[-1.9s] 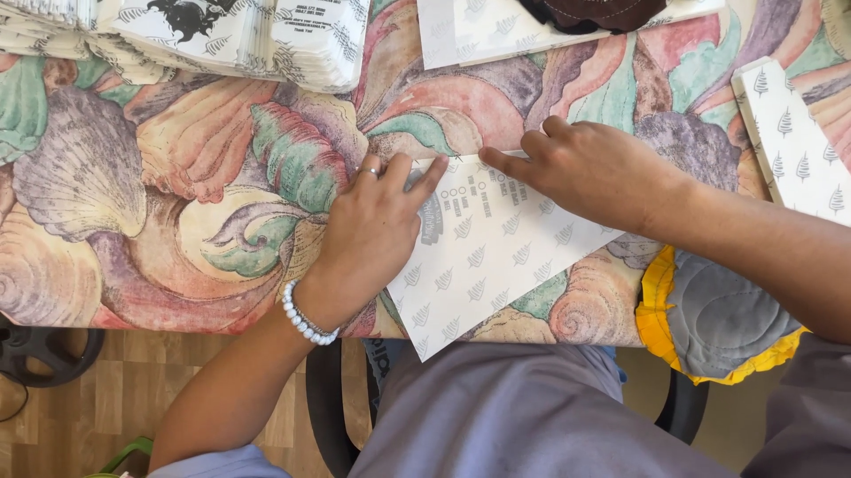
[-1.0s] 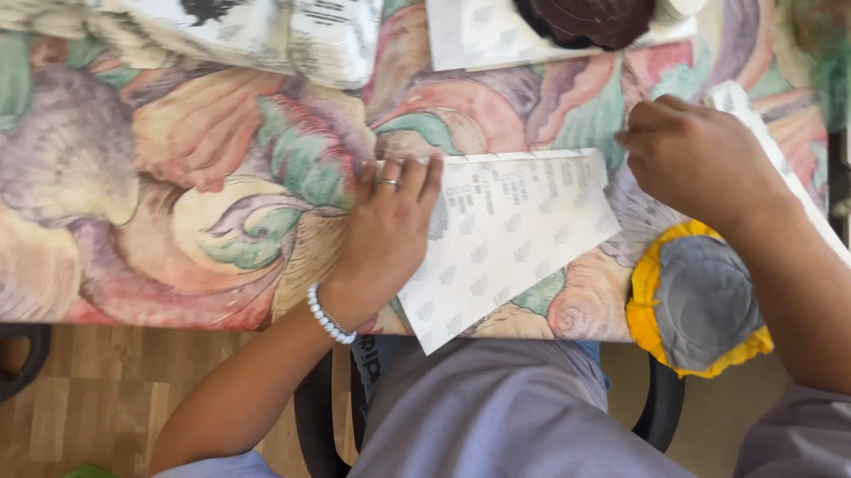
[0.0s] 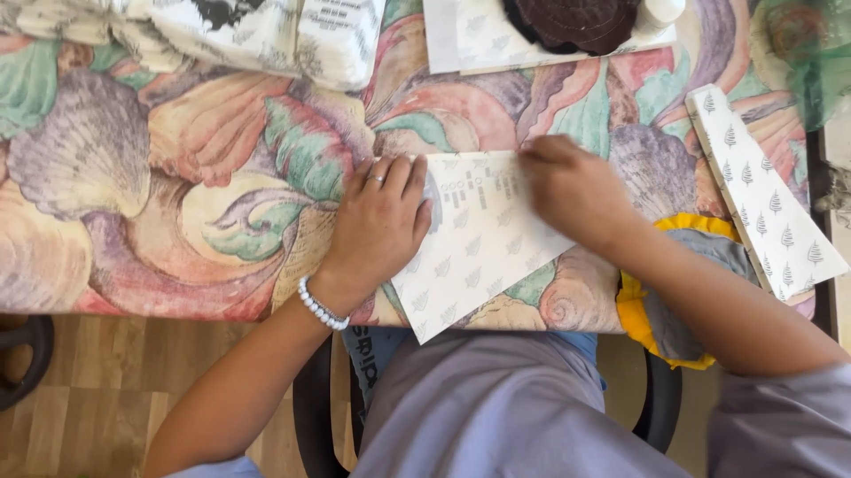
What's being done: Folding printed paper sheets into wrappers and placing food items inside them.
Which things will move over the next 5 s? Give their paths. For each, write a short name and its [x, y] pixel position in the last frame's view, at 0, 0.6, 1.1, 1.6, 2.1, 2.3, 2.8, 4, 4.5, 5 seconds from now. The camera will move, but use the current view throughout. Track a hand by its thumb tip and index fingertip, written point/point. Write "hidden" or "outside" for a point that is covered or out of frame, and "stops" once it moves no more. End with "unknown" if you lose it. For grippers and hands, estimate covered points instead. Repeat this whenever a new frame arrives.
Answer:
fern-printed paper sheet: [476, 232] [502, 224] [495, 102] [597, 238] [542, 194] [520, 194] [548, 194] stops
left hand: [430, 201]/[424, 163] [479, 183]/[474, 174] [427, 155]/[414, 143] [263, 235]/[352, 124] [436, 166]/[436, 161] [425, 161]/[426, 168] [449, 220]/[456, 215] [436, 235]/[441, 231] stops
right hand: [537, 175]/[528, 174] [611, 133]/[640, 84] [540, 143]/[544, 103] [608, 199]/[550, 164] [535, 156]/[508, 127] [513, 152]/[499, 99] [494, 273]/[475, 249] [522, 236]/[514, 236] [539, 239]/[535, 236] [567, 239]/[562, 237]

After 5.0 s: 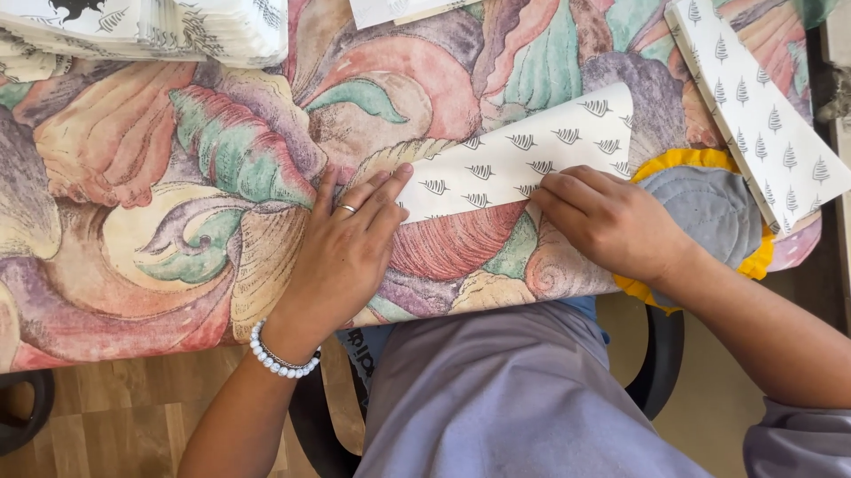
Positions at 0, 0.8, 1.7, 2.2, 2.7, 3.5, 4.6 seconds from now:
left hand: [392, 225]/[404, 220] [387, 227]/[400, 224] [416, 216]/[448, 210] [423, 212]/[452, 201] [435, 212]/[450, 198] [438, 201]/[449, 193] [448, 213]/[456, 155]
right hand: [546, 203]/[540, 200] [578, 115]/[546, 111] [572, 201]/[570, 195] [566, 201]/[567, 197] [557, 123]/[529, 112] [559, 220]/[558, 169] [724, 102]/[766, 63]

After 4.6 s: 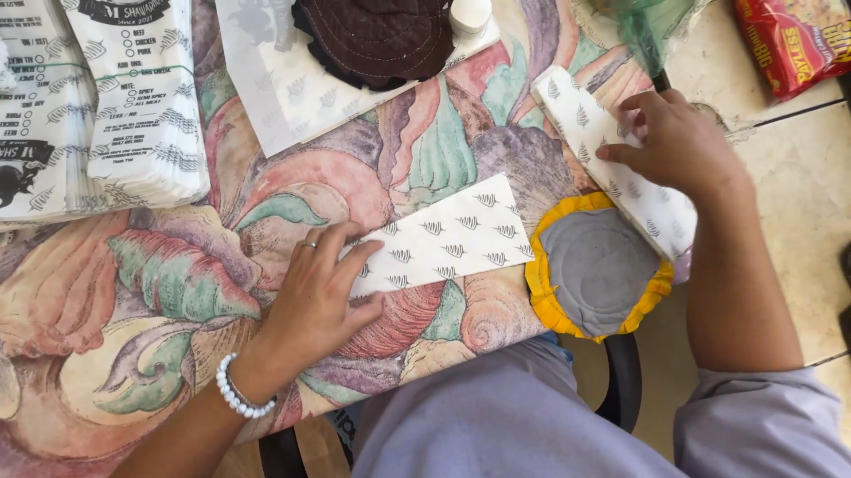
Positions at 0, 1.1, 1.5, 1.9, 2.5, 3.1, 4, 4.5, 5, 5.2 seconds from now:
fern-printed paper sheet: [439, 243] [417, 227] hidden hidden hidden hidden hidden hidden hidden hidden
stack of folded fern-printed wrappers: [622, 166] [434, 219] [612, 124] [626, 165] stops
fern-printed paper sheet: [293, 73] [293, 73] [293, 73] [266, 52] [281, 49] [281, 50] [280, 55] [252, 62] [279, 113] [227, 182]
left hand: [380, 294]/[376, 243] [334, 209]/[328, 192] [327, 151]/[295, 96] [290, 108]/[296, 113] [311, 121]/[308, 140] [324, 133]/[318, 106] [310, 99]/[304, 97] [159, 48]/[254, 84] [234, 112]/[226, 100] [160, 208]/[150, 212]
right hand: [598, 152]/[626, 113] [382, 211]/[381, 187] [599, 72]/[610, 66] [448, 108]/[448, 52] [327, 81]/[379, 91] [338, 47]/outside [327, 69]/[311, 14] [330, 85]/[311, 36] [336, 67]/[340, 49] [335, 96]/[313, 5]

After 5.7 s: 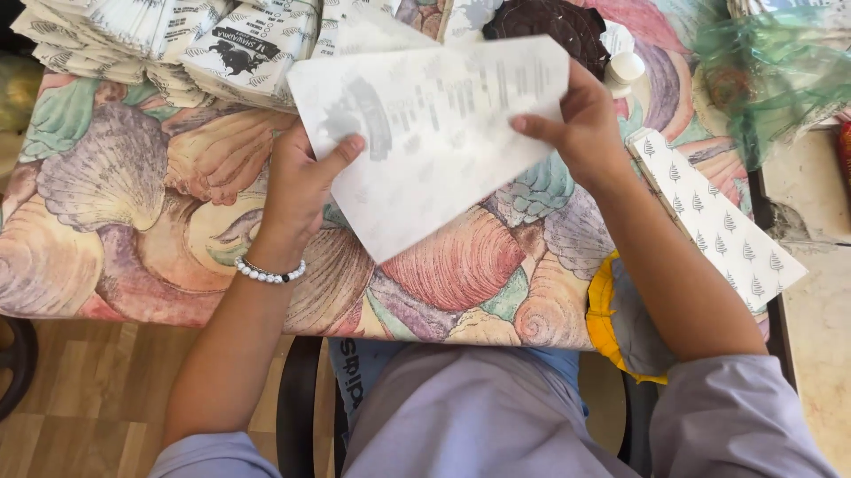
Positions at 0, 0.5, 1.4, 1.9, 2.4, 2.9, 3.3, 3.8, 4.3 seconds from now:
fern-printed paper sheet: [425, 133] [451, 102] [479, 112] [462, 105] stops
left hand: [363, 140]/[356, 125] [389, 103]/[381, 86] [395, 134]/[395, 105] [391, 108]/[391, 104] [397, 111]/[384, 98] [391, 110]/[384, 99] [376, 102]/[378, 120] [374, 107]/[377, 94] [380, 106]/[383, 103]
right hand: [511, 127]/[523, 71] [564, 118]/[604, 29] [551, 112]/[556, 82] [543, 120]/[560, 77] [535, 122]/[540, 101] [550, 124]/[582, 70] [547, 126]/[573, 75] [546, 127]/[569, 83] [564, 100]/[620, 40]

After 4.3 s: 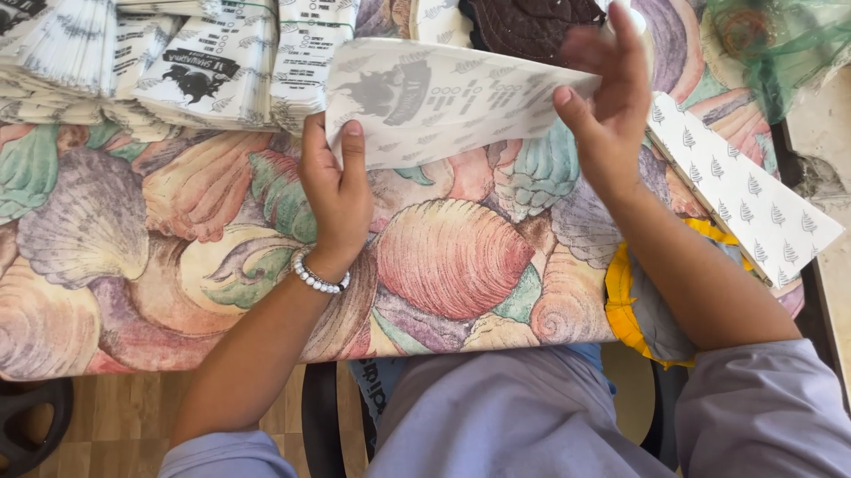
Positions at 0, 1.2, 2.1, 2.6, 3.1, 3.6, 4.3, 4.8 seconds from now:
fern-printed paper sheet: [445, 102] [465, 249] [472, 248] [467, 252] [466, 256] [480, 252] stops
left hand: [351, 123]/[354, 116] [400, 191]/[401, 170] [382, 193]/[388, 191] [386, 196]/[389, 197] [359, 196]/[374, 195] [434, 228]/[417, 189] [435, 232]/[437, 177] [434, 229]/[442, 179]
right hand: [556, 86]/[615, 8] [451, 171]/[451, 168] [465, 178]/[447, 176] [463, 185]/[432, 188] [462, 184]/[424, 188] [499, 164]/[475, 173] [524, 179]/[493, 177] [524, 181]/[494, 176]

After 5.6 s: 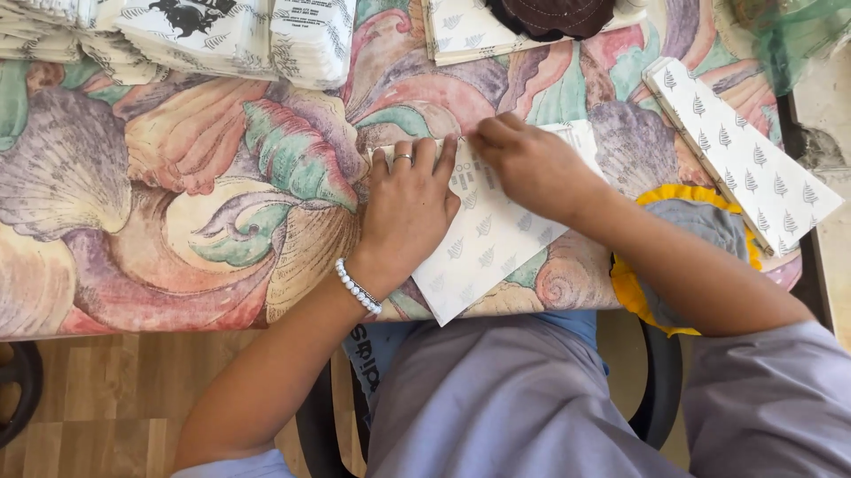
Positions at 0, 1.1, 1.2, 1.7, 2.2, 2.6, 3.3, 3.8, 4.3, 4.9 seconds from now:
fern-printed paper sheet: [485, 219] [500, 206] [501, 203] [523, 65] [573, 179] [514, 186] [509, 181] [497, 166] [514, 173] [517, 173]
left hand: [446, 190]/[450, 141] [489, 166]/[482, 119] [488, 171]/[480, 137] [447, 129]/[445, 110] [388, 139]/[395, 77] [409, 161]/[416, 159] [398, 164]/[409, 153] [383, 170]/[397, 160] [423, 236]/[424, 226] [419, 235]/[425, 229]
right hand: [490, 153]/[480, 153] [574, 143]/[553, 141] [578, 131]/[551, 120] [551, 115]/[560, 67] [552, 141]/[501, 116] [501, 139]/[480, 136] [485, 147]/[446, 109] [467, 260]/[446, 239] [460, 265]/[446, 239] [474, 223]/[468, 224]

